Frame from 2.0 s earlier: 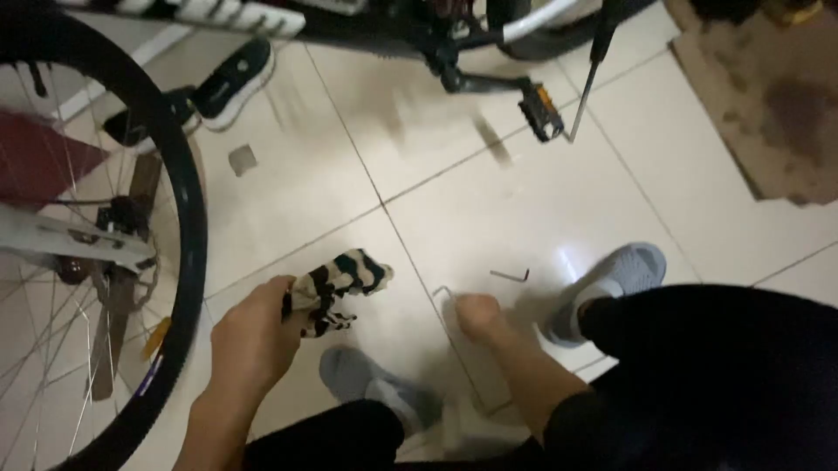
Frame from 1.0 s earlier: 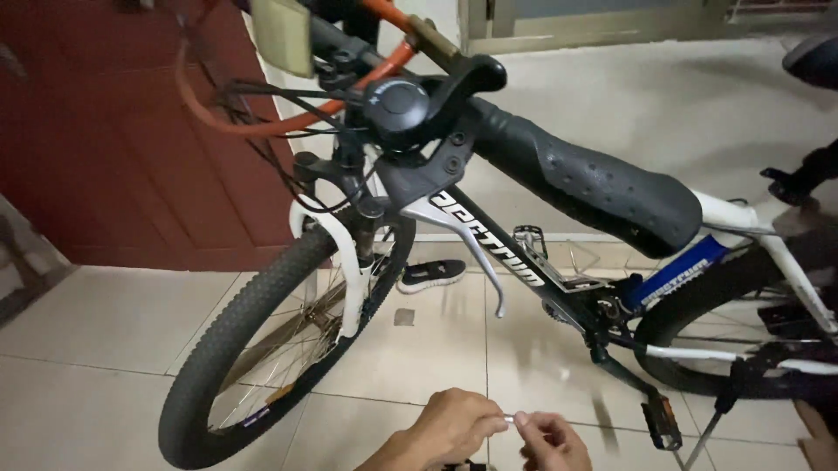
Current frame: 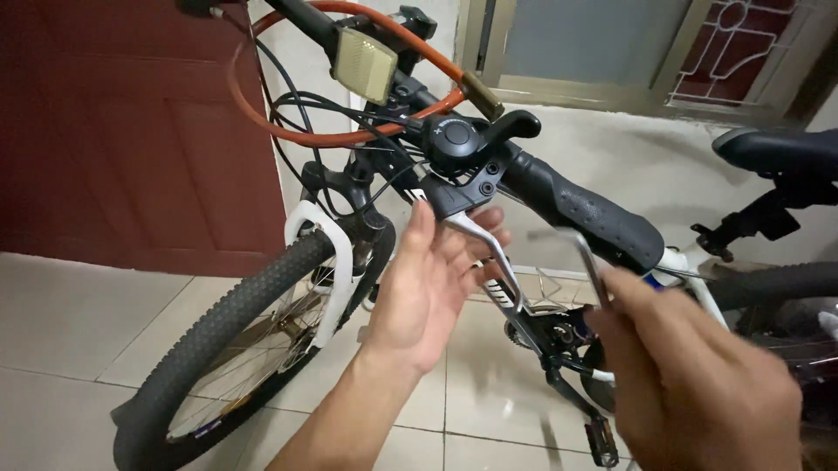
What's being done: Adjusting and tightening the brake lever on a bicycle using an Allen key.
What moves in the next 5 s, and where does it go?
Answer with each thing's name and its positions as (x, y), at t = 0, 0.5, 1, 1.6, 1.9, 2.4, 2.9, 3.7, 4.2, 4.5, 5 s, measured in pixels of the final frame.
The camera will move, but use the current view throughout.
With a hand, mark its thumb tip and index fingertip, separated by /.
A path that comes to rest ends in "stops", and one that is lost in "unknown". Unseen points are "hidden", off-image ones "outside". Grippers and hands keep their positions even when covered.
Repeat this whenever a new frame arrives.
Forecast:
silver Allen key: (591, 267) (536, 191) (526, 186) (530, 167) (546, 186) (566, 186) (579, 174) (585, 171) (574, 145) (561, 147) (555, 100)
left hand: (420, 207)/(486, 209) (438, 188)/(468, 194) (437, 188)/(470, 192) (439, 191)/(475, 188) (474, 201)/(486, 194) (486, 195)/(489, 205) (487, 198)/(490, 208) (491, 197)/(496, 214) (492, 196)/(500, 219) (494, 194)/(499, 212) (492, 196)/(497, 210)
right hand: (603, 307)/(603, 274) (548, 231)/(545, 208) (538, 226)/(537, 215) (582, 211)/(561, 188) (575, 240)/(554, 174) (599, 215)/(589, 191) (616, 188)/(611, 190) (619, 184)/(623, 199) (611, 138)/(616, 143) (578, 178)/(568, 140) (593, 114)/(583, 106)

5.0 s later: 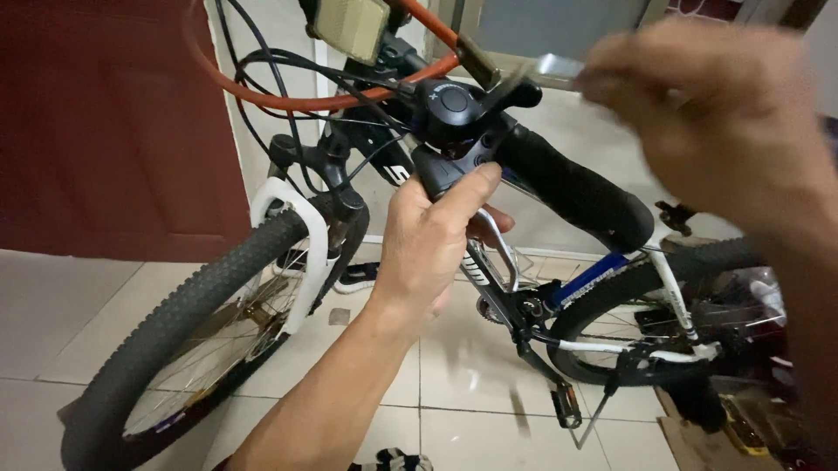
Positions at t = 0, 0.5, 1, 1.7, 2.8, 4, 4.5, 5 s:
silver Allen key: (557, 67) (536, 141) (524, 145) (534, 140) (563, 116) (544, 88) (532, 151) (534, 147)
left hand: (492, 168)/(494, 184) (496, 166)/(495, 180) (494, 163)/(500, 176) (487, 130)/(507, 152) (491, 129)/(506, 151) (455, 122)/(491, 162) (453, 124)/(499, 156) (454, 125)/(492, 148)
right hand: (594, 83)/(586, 74) (558, 160)/(561, 172) (530, 197)/(547, 192) (566, 170)/(560, 156) (599, 119)/(591, 103) (571, 96)/(582, 93) (540, 174)/(546, 173) (538, 171)/(544, 172)

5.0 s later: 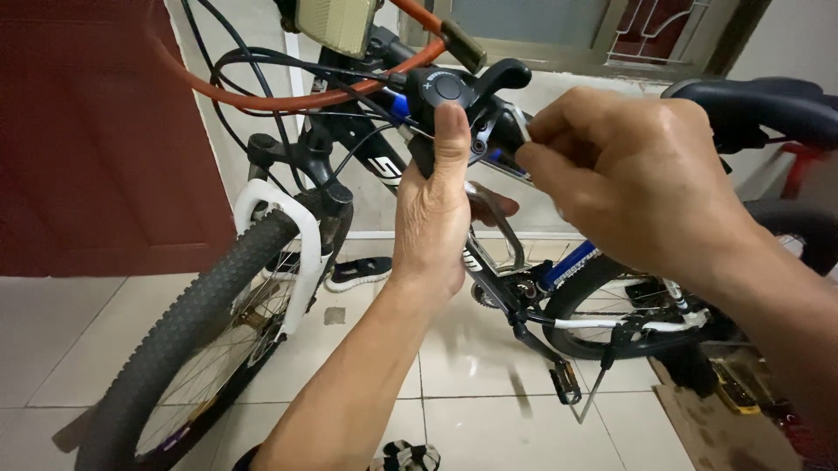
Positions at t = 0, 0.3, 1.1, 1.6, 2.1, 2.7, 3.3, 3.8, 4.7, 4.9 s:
silver Allen key: (522, 127) (522, 127) (520, 90) (531, 111) (532, 68) (509, 134) (518, 93) (527, 120) (531, 84) (534, 112)
left hand: (444, 108)/(480, 132) (443, 109)/(480, 136) (439, 110)/(470, 142) (444, 111)/(465, 142) (442, 112)/(488, 147) (447, 113)/(483, 144) (442, 115)/(474, 136) (442, 120)/(471, 142) (442, 122)/(475, 137) (445, 122)/(475, 135)
right hand: (529, 151)/(534, 152) (525, 149)/(530, 153) (587, 65)/(555, 76) (546, 110)/(571, 122) (558, 75)/(563, 68) (519, 162)/(527, 162) (574, 71)/(549, 85) (544, 132)/(558, 144) (552, 57)/(574, 82) (555, 120)/(568, 126)

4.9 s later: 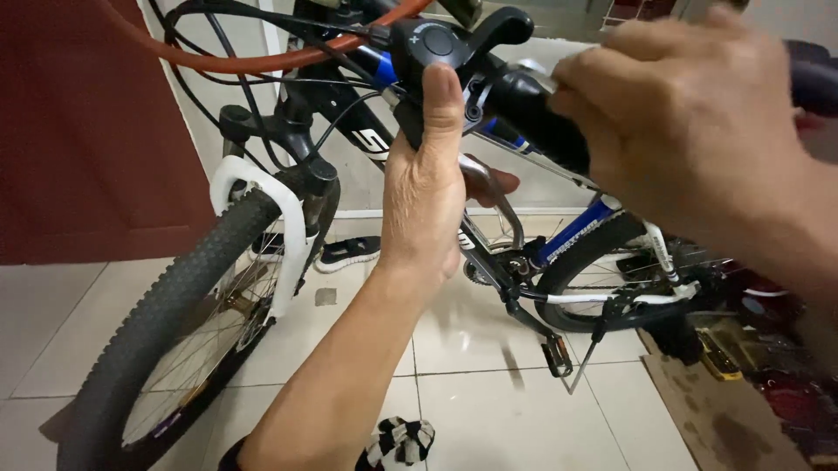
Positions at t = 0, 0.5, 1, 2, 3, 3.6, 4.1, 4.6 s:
silver Allen key: (537, 72) (524, 85) (544, 57) (530, 63) (528, 64) (527, 70) (529, 69) (515, 90)
left hand: (437, 79)/(469, 100) (436, 73)/(477, 103) (435, 80)/(476, 108) (434, 79)/(476, 117) (436, 84)/(471, 104) (435, 82)/(470, 105) (435, 86)/(471, 102) (438, 78)/(481, 124)
right hand: (561, 81)/(575, 88) (541, 118)/(584, 139) (565, 68)/(592, 71) (571, 94)/(610, 125) (548, 67)/(586, 86) (574, 80)/(590, 90) (557, 70)/(584, 84) (521, 122)/(572, 157)

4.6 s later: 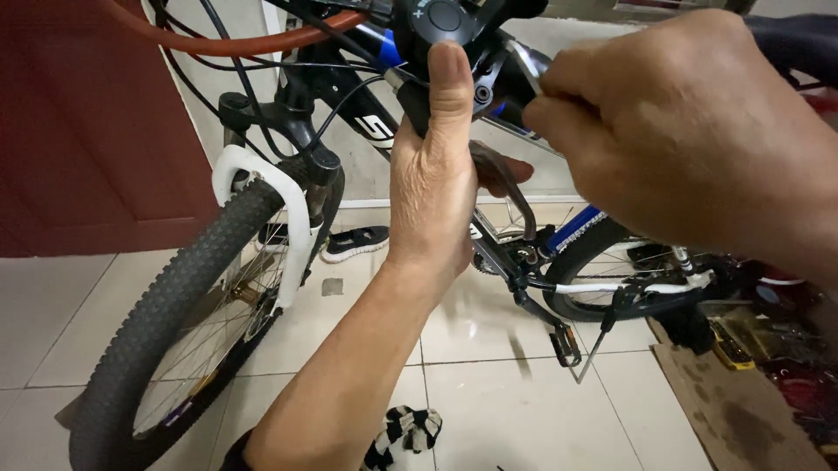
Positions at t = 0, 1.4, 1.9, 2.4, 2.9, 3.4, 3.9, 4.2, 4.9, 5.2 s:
silver Allen key: (526, 68) hidden (453, 459) hidden hidden hidden hidden hidden hidden hidden
black and beige striped cloth: (405, 433) (405, 433) (405, 433) (405, 433) (384, 428) (410, 327) (439, 341) (462, 348) (579, 258) (557, 254)
left hand: (442, 52)/(490, 106) (404, 184)/(454, 171) (339, 298)/(367, 284) (313, 314)/(338, 299) (335, 300)/(345, 317) (418, 346)/(419, 358) (440, 297)/(432, 307) (430, 285)/(420, 287) (481, 130)/(496, 96) (494, 136)/(502, 98)
right hand: (532, 103)/(587, 140) (631, 194)/(625, 210) (459, 466)/outside (423, 438)/(440, 432) (409, 408)/(407, 408) (420, 340)/(417, 325) (439, 322)/(435, 313) (477, 331)/(476, 318) (517, 56)/(511, 20) (541, 43)/(529, 30)

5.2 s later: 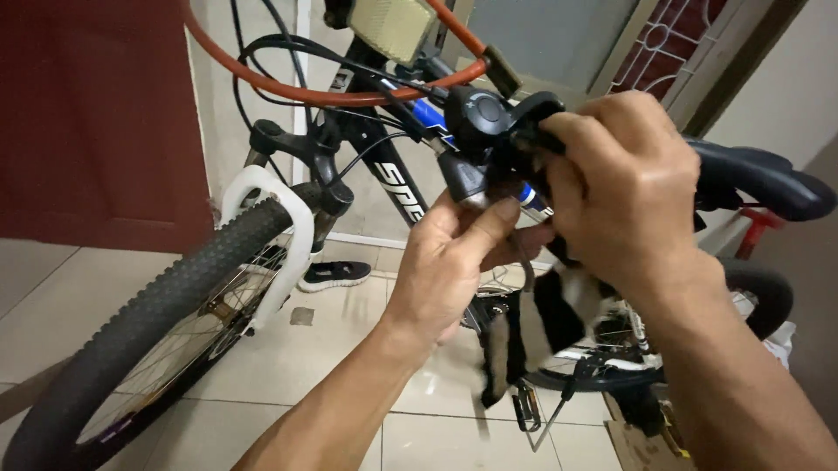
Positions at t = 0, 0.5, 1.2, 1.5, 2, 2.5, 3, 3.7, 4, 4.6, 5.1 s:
black and beige striped cloth: (547, 301) (527, 303) (512, 307) (521, 318) (544, 307) (552, 310) (548, 321) (567, 315) (558, 313) (584, 311) (561, 371)
left hand: (513, 202)/(519, 174) (510, 207)/(513, 195) (513, 208)/(516, 192) (514, 207)/(517, 195) (514, 210)/(519, 198) (515, 212)/(518, 208) stops
right hand: (555, 142)/(548, 132) (538, 161)/(514, 154) (542, 158)/(521, 151) (546, 155)/(522, 144) (580, 178)/(564, 164) (555, 156)/(539, 149) (557, 146)/(537, 140) (569, 161)/(554, 147) (567, 157)/(547, 155) (642, 177)/(628, 149) (594, 308)/(600, 307)

